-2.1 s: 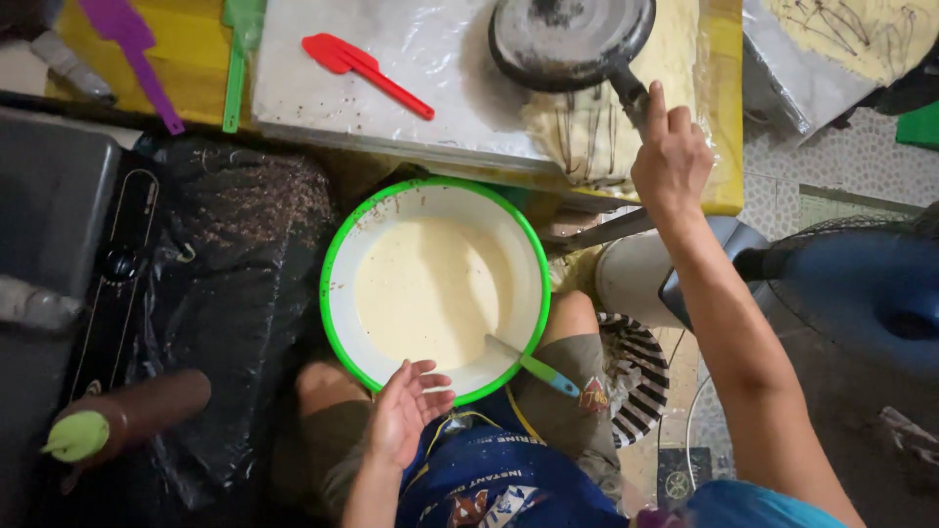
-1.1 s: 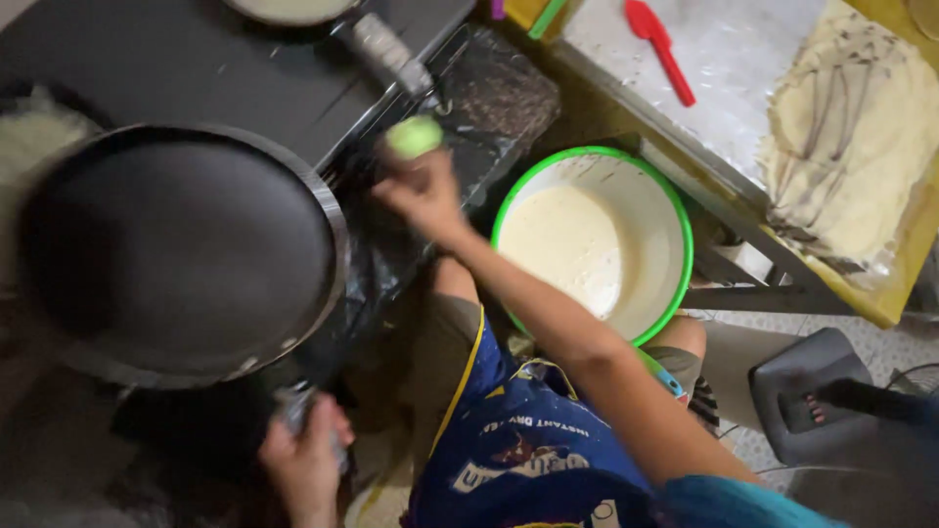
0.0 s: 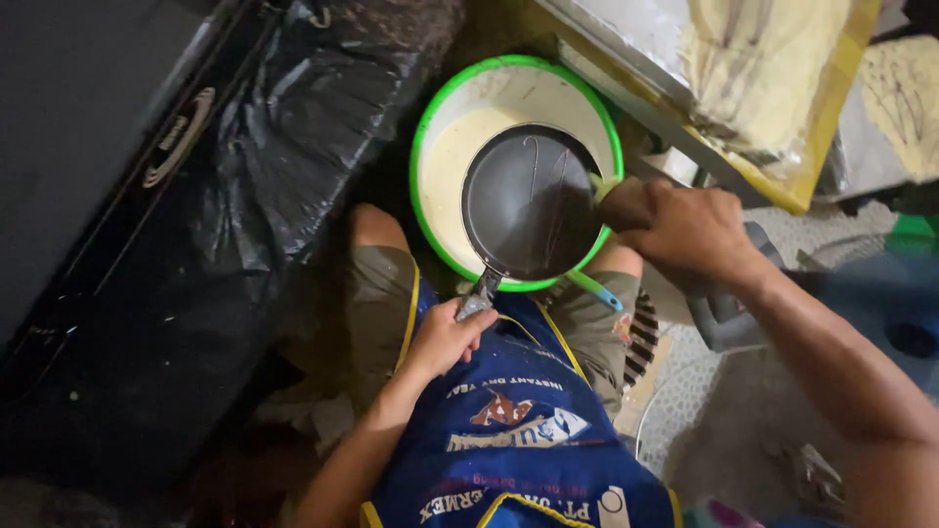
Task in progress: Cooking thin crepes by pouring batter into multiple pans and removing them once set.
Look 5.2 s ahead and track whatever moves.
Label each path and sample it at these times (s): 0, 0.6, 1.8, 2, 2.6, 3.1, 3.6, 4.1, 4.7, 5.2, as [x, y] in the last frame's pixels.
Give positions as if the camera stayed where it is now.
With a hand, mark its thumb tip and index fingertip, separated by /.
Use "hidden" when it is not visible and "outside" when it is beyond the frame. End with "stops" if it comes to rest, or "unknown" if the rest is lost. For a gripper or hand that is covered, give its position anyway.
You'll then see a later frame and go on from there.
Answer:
dark frying pan with wrapped handle: [531, 202] outside [544, 178] [557, 175] [534, 142] [591, 197] [627, 188] [637, 188] [658, 221] [556, 202]
chocolate squeeze bottle with green cap: [646, 220] [245, 118] [256, 120] stops
ladle with green handle: [590, 287] [590, 287] [614, 232] [601, 212] [611, 174] [611, 195] [656, 199] [637, 221] [575, 257] [567, 273]
left hand: [492, 315]/[480, 330] [245, 415]/[253, 415] [453, 239]/[432, 252] [460, 234]/[449, 257] [477, 250]/[480, 268] [508, 234]/[495, 261] [508, 273]/[495, 287] [508, 276]/[498, 293] [456, 267]/[446, 249] [457, 267]/[440, 265]
right hand: [610, 249]/[633, 213] [240, 172]/[268, 79] [670, 281]/[674, 255] [647, 271]/[657, 239] [659, 254]/[667, 216] [639, 264]/[656, 237] [685, 280]/[700, 250] [683, 293]/[696, 266] [606, 290]/[602, 276] [580, 300]/[592, 272]

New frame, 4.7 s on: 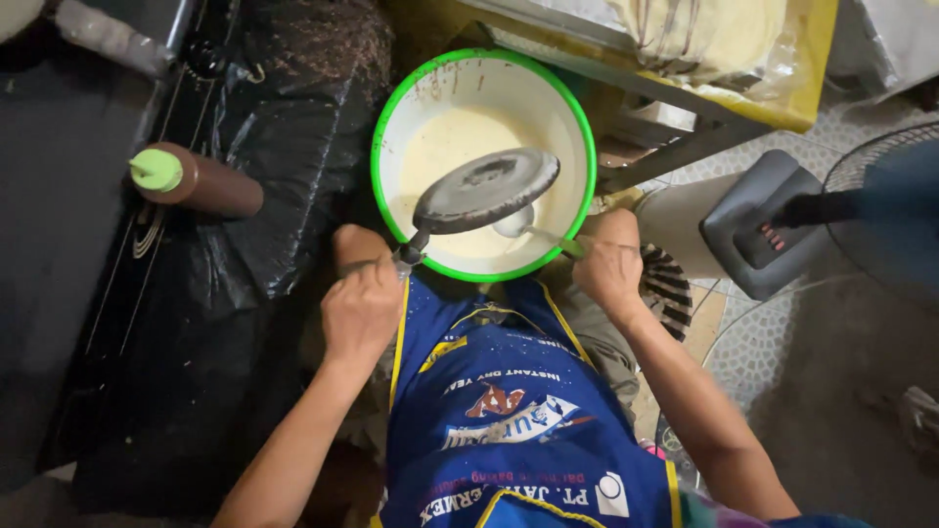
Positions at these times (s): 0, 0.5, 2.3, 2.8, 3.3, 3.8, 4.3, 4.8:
dark frying pan with wrapped handle: [487, 191] [439, 191] outside hidden hidden hidden outside outside
green-bottomed frying pan with black handle: hidden outside [288, 27] outside outside outside [32, 228] [254, 240]
chocolate squeeze bottle with green cap: [198, 182] [198, 182] [198, 182] [198, 182] [198, 182] [198, 182] [274, 165] [362, 145]
ladle with green handle: [540, 235] [543, 250] hidden [561, 255] stops
left hand: [395, 270]/[383, 256] [417, 269]/[400, 270] outside/[30, 403] unknown
right hand: [580, 260]/[577, 247] [560, 276]/[568, 245] [438, 210]/[398, 201] [722, 47]/outside [752, 4]/outside [440, 179]/[428, 204] [286, 218]/[281, 125] [344, 180]/[359, 94]

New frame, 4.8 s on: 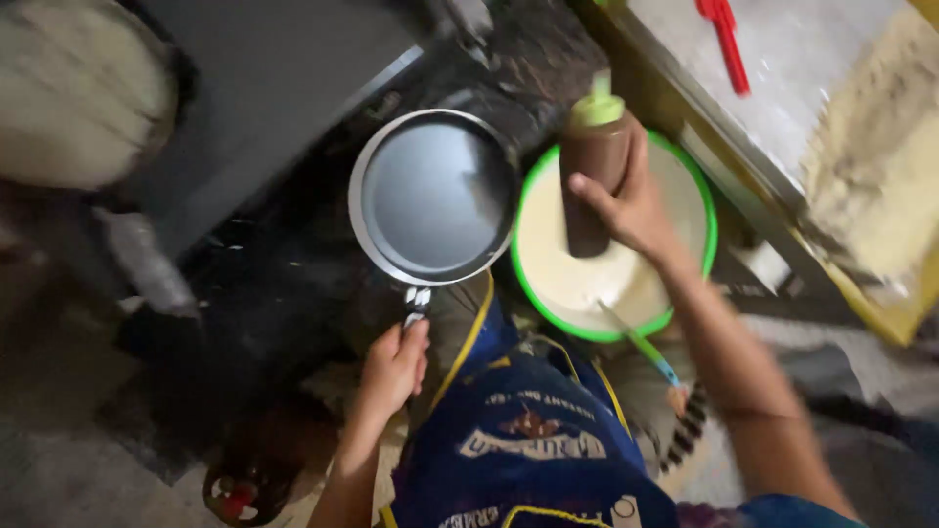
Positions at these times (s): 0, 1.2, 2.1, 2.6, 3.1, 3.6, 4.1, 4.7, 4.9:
green-bottomed frying pan with black handle: [434, 197] [488, 189] [570, 222] [603, 215] [584, 196] [609, 195] [631, 254] [660, 248] [666, 253]
chocolate squeeze bottle with green cap: [594, 176] [653, 210] [444, 122] stops
ladle with green handle: [638, 340] [638, 340] [638, 310] [705, 316] [683, 256] [701, 243] [690, 267] [715, 270] [736, 265]
left hand: [422, 328]/[429, 354] [453, 321]/[458, 351] [512, 298]/[493, 318] [532, 267]/[504, 269] [536, 250]/[526, 269] [560, 283]/[558, 304] [583, 285]/[570, 303] [583, 312]/[568, 328] [585, 314]/[571, 330]
right hand: [565, 195]/[616, 136] [621, 206]/[674, 162] [674, 345]/[674, 346] [752, 373]/[762, 351] [718, 334]/[731, 301] [734, 329]/[750, 297] [708, 348]/[729, 322] [744, 363]/[762, 334] [751, 360]/[773, 331]

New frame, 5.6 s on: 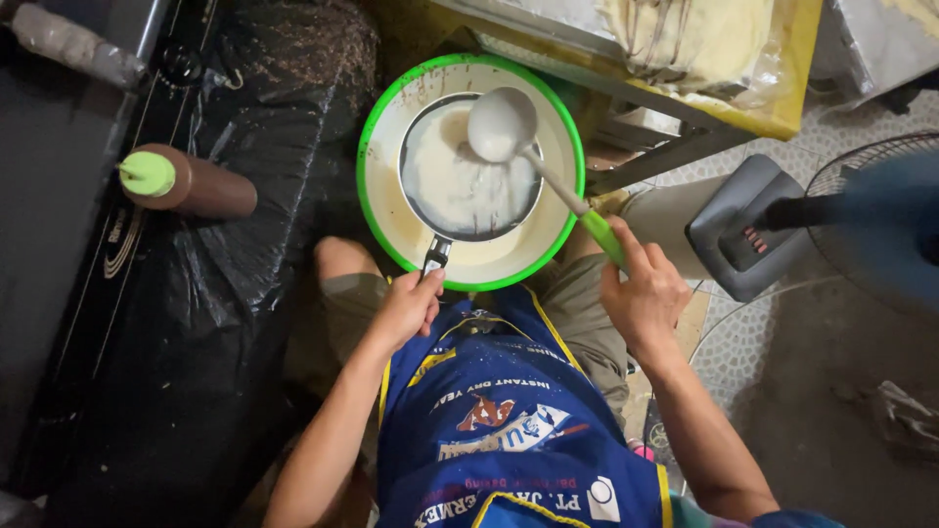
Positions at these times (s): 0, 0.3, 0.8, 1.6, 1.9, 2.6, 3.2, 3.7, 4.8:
dark frying pan with wrapped handle: [73, 44] [73, 44] [73, 44] [73, 44] outside [488, 7] outside outside outside
green-bottomed frying pan with black handle: [469, 167] [472, 173] [475, 172] [446, 191] [286, 28] outside hidden hidden outside
ladle with green handle: [552, 180] [536, 189] [542, 238] [564, 262] stops
left hand: [439, 272]/[441, 294] [437, 275]/[439, 295] [400, 268]/[375, 290] [434, 269]/[445, 295] [329, 175]/[351, 204] [51, 3]/[88, 12] [377, 161]/[428, 173] [445, 209]/[468, 215] [222, 466]/[220, 463]
right hand: [616, 263]/[614, 227] [597, 258]/[597, 227] [577, 273]/[576, 259] [290, 105]/[288, 97] outside/[14, 68] [589, 144]/[543, 139] [712, 90]/[739, 41] [749, 62]/[767, 2] [179, 238]/[179, 152]

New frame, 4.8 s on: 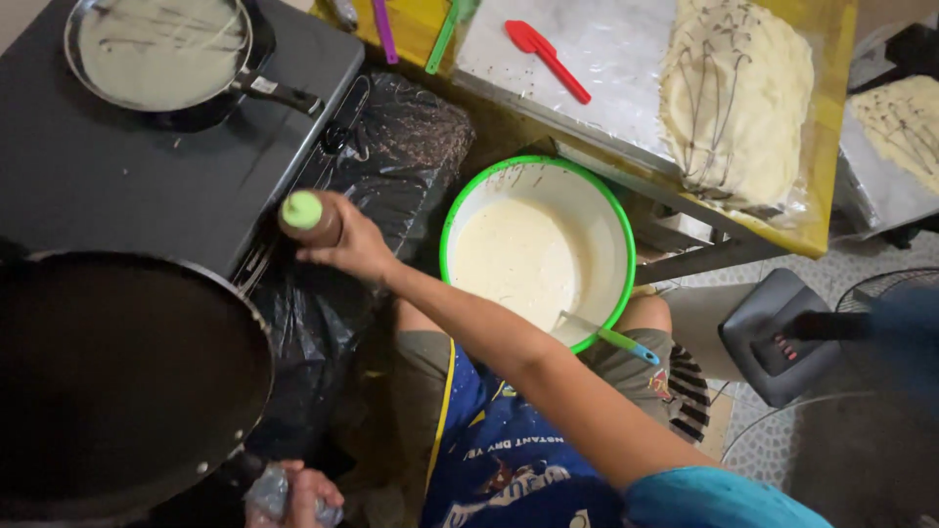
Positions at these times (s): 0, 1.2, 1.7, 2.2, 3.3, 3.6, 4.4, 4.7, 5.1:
dark frying pan with wrapped handle: [117, 384] [526, 248] [135, 281] [588, 30] [673, 40] [483, 49] [482, 242] [492, 234] [487, 211]
chocolate squeeze bottle with green cap: [311, 220] [646, 257] [326, 203] [335, 197] stops
ladle with green handle: [607, 336] [607, 336] [607, 336] [607, 336] [607, 336] [607, 336] [632, 291] [631, 292] [606, 247]
left hand: [307, 470]/[303, 468] [510, 374]/[496, 371] [378, 386]/[361, 387] [629, 100]/[615, 93] [709, 49]/[704, 39] [626, 151]/[615, 151] [474, 340]/[447, 350] [490, 318]/[474, 330] [495, 294]/[487, 312]
right hand: [307, 257]/[324, 188] [606, 265]/[638, 226] [330, 240]/[340, 169] [764, 66]/[761, 57] [786, 52]/[781, 40] [775, 116]/[796, 99] [685, 315]/[684, 311] [692, 332]/[694, 307] [675, 306]/[672, 273]

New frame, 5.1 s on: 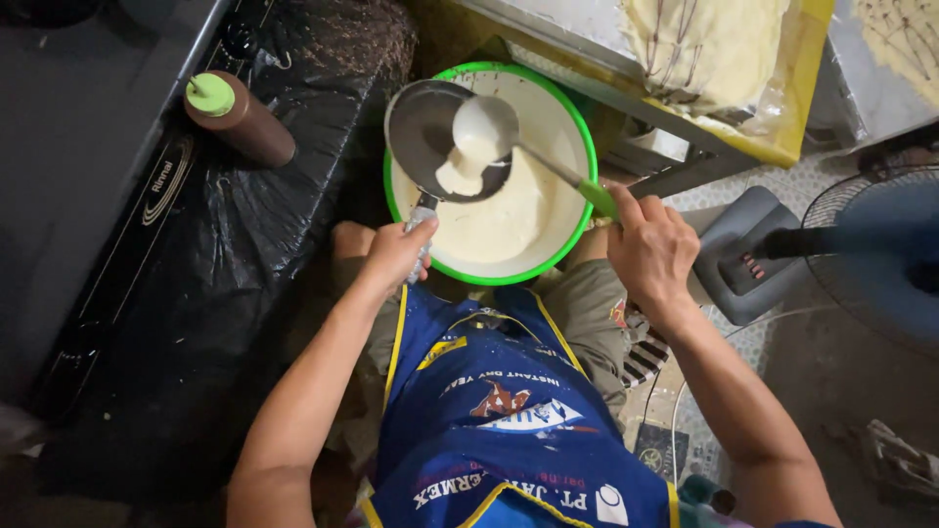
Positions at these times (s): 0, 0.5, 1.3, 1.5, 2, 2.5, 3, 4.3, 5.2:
dark frying pan with wrapped handle: [448, 141] [450, 140] [523, 177] [524, 171] [544, 158] [528, 158] [491, 170] [176, 230] hidden
ladle with green handle: [543, 161] [543, 153] [575, 159] [601, 146] [568, 159] [594, 155] [545, 243] hidden [578, 252]
left hand: [436, 222]/[430, 242] [470, 251]/[468, 267] [486, 270]/[469, 280] [499, 280]/[488, 292] [516, 277]/[498, 286] [495, 268]/[479, 279] [434, 265]/[406, 265] [280, 392]/[274, 380] unknown
right hand: [618, 224]/[614, 187] [622, 222]/[617, 187] [629, 236]/[635, 206] [662, 234]/[667, 199] [647, 243]/[637, 207] [662, 246]/[668, 212] [590, 276]/[592, 272] outside [695, 153]/[699, 152]

